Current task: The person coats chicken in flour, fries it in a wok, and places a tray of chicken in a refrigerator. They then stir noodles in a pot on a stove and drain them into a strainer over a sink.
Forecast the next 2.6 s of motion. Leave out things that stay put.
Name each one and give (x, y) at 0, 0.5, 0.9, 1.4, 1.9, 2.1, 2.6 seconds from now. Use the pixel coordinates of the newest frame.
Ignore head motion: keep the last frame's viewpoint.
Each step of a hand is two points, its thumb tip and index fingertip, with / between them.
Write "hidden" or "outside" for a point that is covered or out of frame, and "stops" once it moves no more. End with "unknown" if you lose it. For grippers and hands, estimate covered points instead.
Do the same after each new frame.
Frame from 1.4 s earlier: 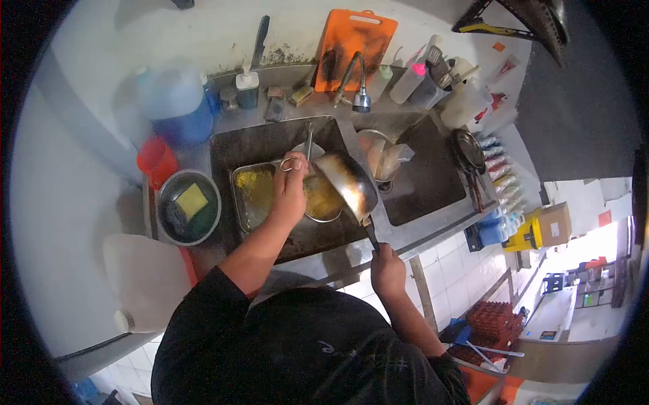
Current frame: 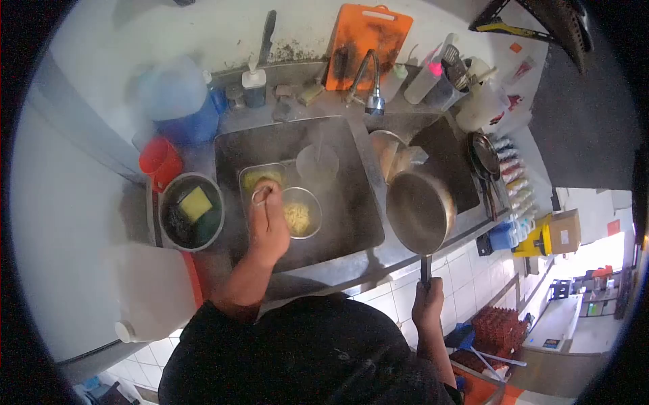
metal saucepan with black handle: (420, 213) (423, 211) (425, 217) (430, 221) (428, 219) (428, 216) (402, 221)
metal mesh strainer with noodles: (298, 213) (295, 213) (300, 213) (308, 218) (312, 228) (313, 227) (319, 255)
left hand: (277, 188)/(283, 187) (272, 193)/(277, 193) (265, 198)/(271, 191) (270, 197)/(276, 198) (283, 199)/(280, 203) (284, 206)/(283, 208) (251, 226)/(263, 229)

